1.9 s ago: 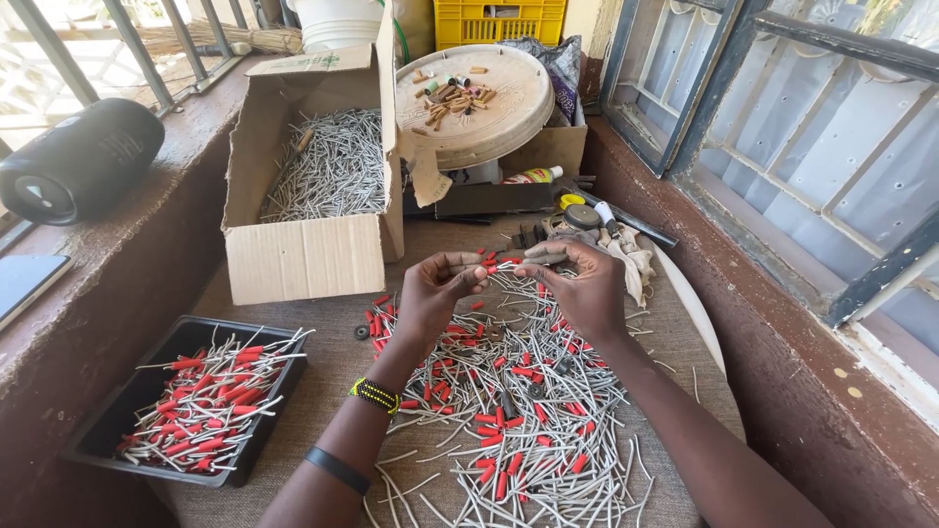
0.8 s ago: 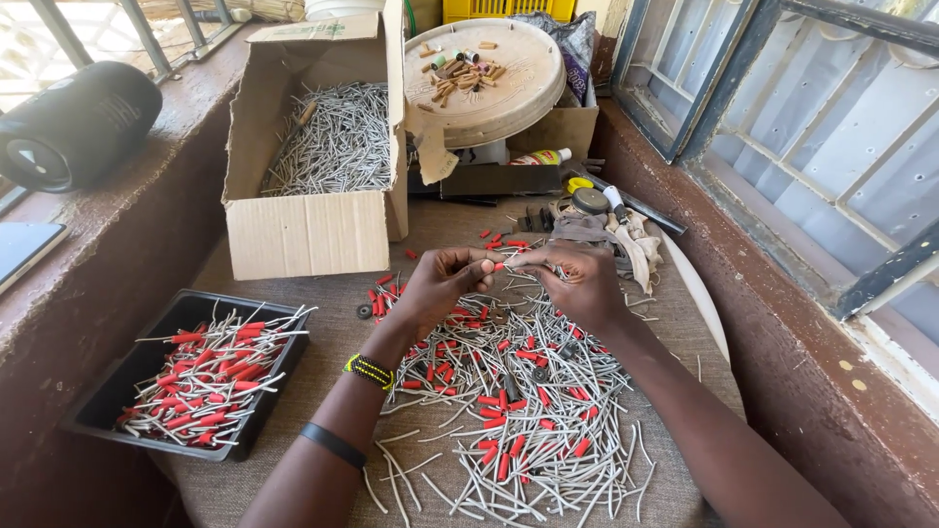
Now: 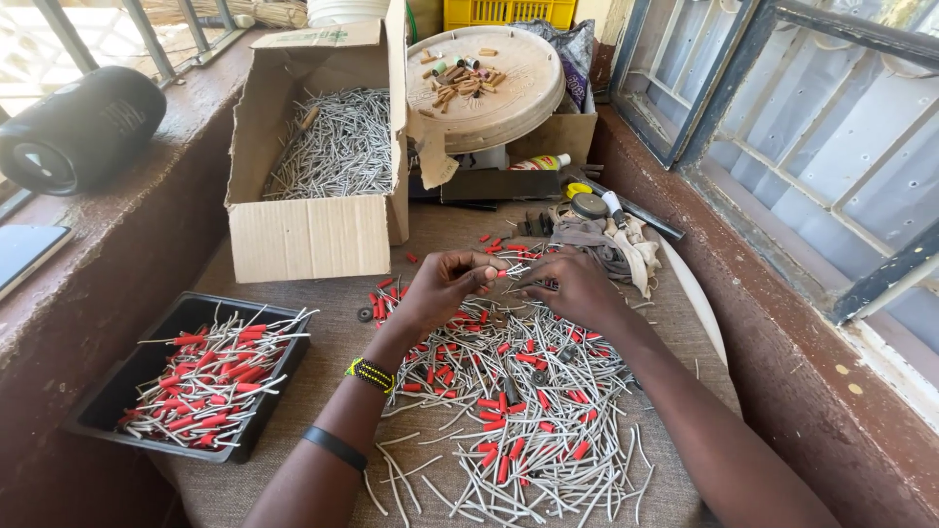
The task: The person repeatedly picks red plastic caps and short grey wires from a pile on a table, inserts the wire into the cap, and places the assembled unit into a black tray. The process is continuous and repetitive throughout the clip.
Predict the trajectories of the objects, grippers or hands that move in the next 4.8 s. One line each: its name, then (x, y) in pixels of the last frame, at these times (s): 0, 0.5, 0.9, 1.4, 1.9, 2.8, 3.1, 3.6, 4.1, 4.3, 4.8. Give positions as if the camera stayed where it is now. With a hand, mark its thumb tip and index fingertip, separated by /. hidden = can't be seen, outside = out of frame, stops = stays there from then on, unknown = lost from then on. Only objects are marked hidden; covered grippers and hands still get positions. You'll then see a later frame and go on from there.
red plastic cap: (502, 274) (497, 266) (493, 264) (487, 257) (488, 255) (494, 252) (494, 251) (497, 252) (496, 245) (493, 254) (496, 263)
short grey wires: (518, 270) (514, 260) (515, 260) (511, 253) (511, 252) (520, 248) (519, 250) (515, 252) (504, 245) (505, 255) (511, 262)
left hand: (497, 269)/(505, 264) (492, 264)/(497, 252) (485, 262)/(486, 247) (480, 256)/(480, 243) (480, 253)/(480, 242) (489, 251)/(487, 235) (486, 250)/(483, 233) (489, 251)/(483, 233) (501, 258)/(494, 234) (495, 259)/(499, 246) (498, 265)/(506, 271)
right hand: (526, 292)/(522, 288) (536, 252)/(533, 246) (539, 253)/(533, 250) (542, 247)/(535, 241) (554, 247)/(538, 243) (555, 242)/(553, 236) (551, 240)/(547, 236) (552, 246)/(538, 242) (529, 247)/(529, 239) (531, 251)/(530, 241) (530, 260)/(527, 257)

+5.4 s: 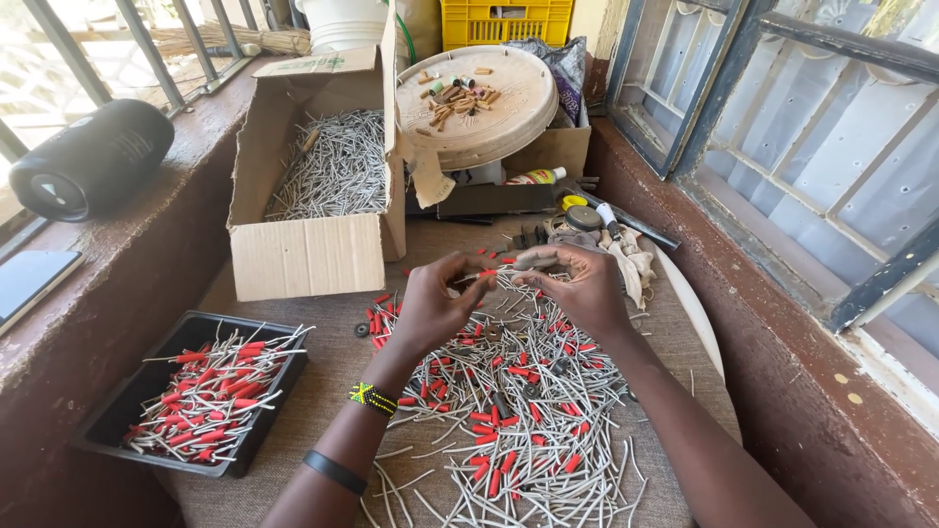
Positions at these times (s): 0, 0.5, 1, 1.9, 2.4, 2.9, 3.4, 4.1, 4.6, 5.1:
short grey wires: (502, 271) (487, 267) (481, 275) hidden hidden hidden hidden hidden hidden hidden
left hand: (495, 285)/(499, 267) (489, 274)/(486, 262) (495, 281)/(495, 268) (208, 343)/(218, 336) (465, 330)/(475, 313) (446, 287)/(470, 276) (457, 297)/(461, 296) (462, 280)/(466, 269) (468, 275)/(475, 266) (471, 274)/(474, 264)
right hand: (517, 269)/(516, 254) (519, 276)/(519, 266) (514, 292)/(514, 256) (519, 290)/(512, 293) (478, 363)/(482, 333) (527, 306)/(516, 293) (506, 289)/(505, 277) (503, 285)/(499, 275) (517, 270)/(508, 259) (515, 263)/(509, 254)

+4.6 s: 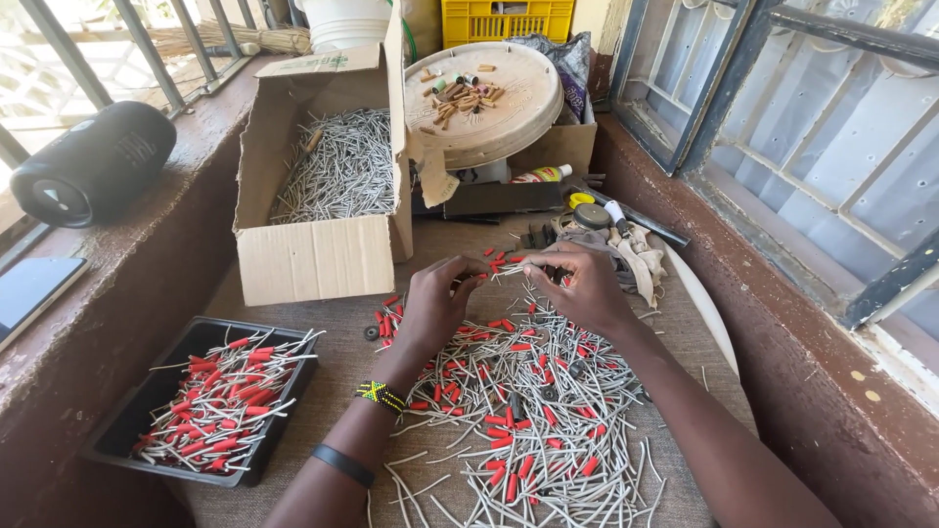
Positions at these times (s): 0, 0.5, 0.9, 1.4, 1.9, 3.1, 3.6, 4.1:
left hand: (480, 277)/(487, 268) (484, 276)/(487, 266) (486, 273)/(487, 262) (493, 280)/(503, 273) (496, 287)/(503, 273) (496, 284)/(491, 261) (499, 289)/(490, 263) (505, 286)/(496, 266)

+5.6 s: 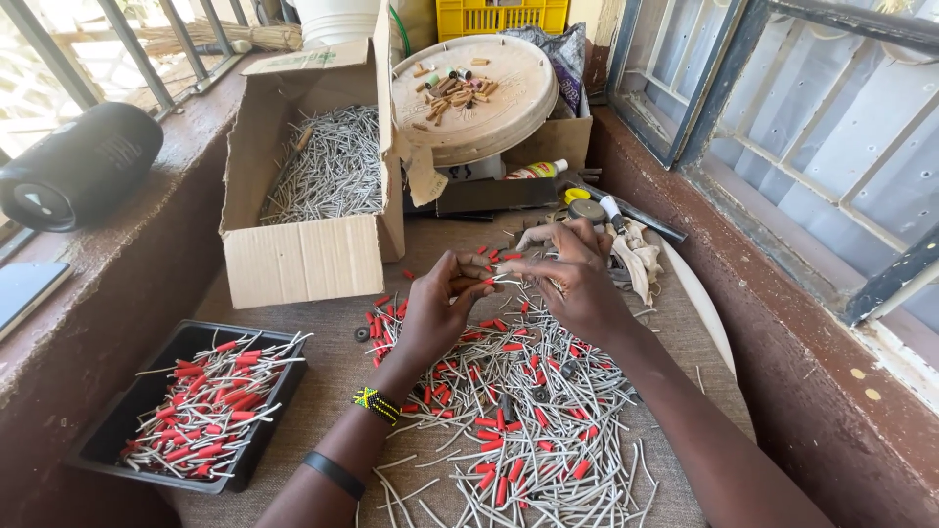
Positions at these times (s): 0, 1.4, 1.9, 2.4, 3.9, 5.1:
short grey wires: (505, 280) (508, 283) (504, 276) (502, 271) (503, 260) (506, 271)
left hand: (488, 290)/(487, 262) (491, 292)/(496, 276) (488, 286)/(491, 270) (487, 283)/(487, 267) (492, 274)/(502, 263) (499, 284)/(508, 277)
right hand: (525, 269)/(510, 267) (523, 275)/(517, 267) (518, 274)/(510, 270) (520, 264)/(513, 261) (527, 262)/(525, 254) (519, 267)/(514, 261)

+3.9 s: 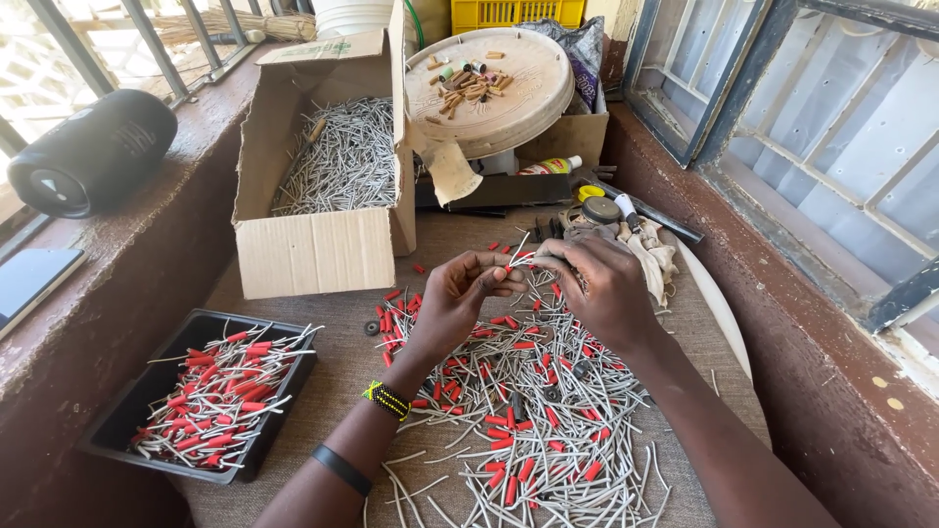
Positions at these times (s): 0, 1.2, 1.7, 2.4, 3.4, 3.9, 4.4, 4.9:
short grey wires: (519, 257) (521, 268) (518, 259) (216, 307) hidden hidden hidden hidden
left hand: (508, 270)/(518, 259) (514, 280)/(523, 274) (508, 272)/(517, 262) (199, 322)/(205, 305) (386, 283)/(396, 272) (469, 317)/(474, 317) (489, 297)/(488, 300) (503, 307)/(494, 306)
right hand: (544, 259)/(542, 251) (535, 264)/(530, 257) (534, 263)/(527, 249) (531, 271)/(522, 261) (512, 325)/(502, 294) (514, 333)/(513, 317) (529, 296)/(506, 291) (528, 283)/(521, 276)

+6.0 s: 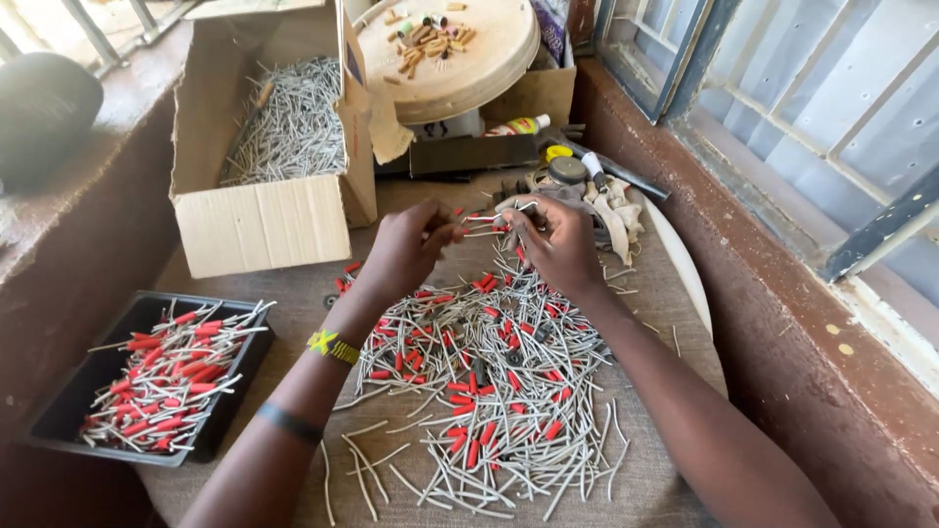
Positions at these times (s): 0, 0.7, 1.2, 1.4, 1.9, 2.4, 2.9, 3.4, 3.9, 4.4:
red plastic cap: (462, 230) hidden hidden hidden (462, 270) (453, 264) (450, 263) (452, 262) (453, 270) hidden
short grey wires: (491, 223) (487, 237) (486, 245) (485, 247) (475, 257) (471, 241) (470, 247) (472, 244) (468, 265) (464, 269)
left hand: (458, 231)/(455, 229) (454, 266)/(447, 241) (457, 269)/(449, 239) (458, 270)/(451, 240) (464, 275)/(446, 255) (452, 274)/(436, 249) (448, 270)/(430, 246) (453, 273)/(431, 247) stops
right hand: (509, 215)/(504, 212) (495, 229)/(489, 230) (496, 240)/(488, 233) (491, 246)/(482, 241) (482, 258)/(470, 252) (488, 251)/(483, 246) (481, 250)/(480, 240) (477, 253)/(475, 250) (471, 253)/(469, 252) (465, 263)/(463, 260)

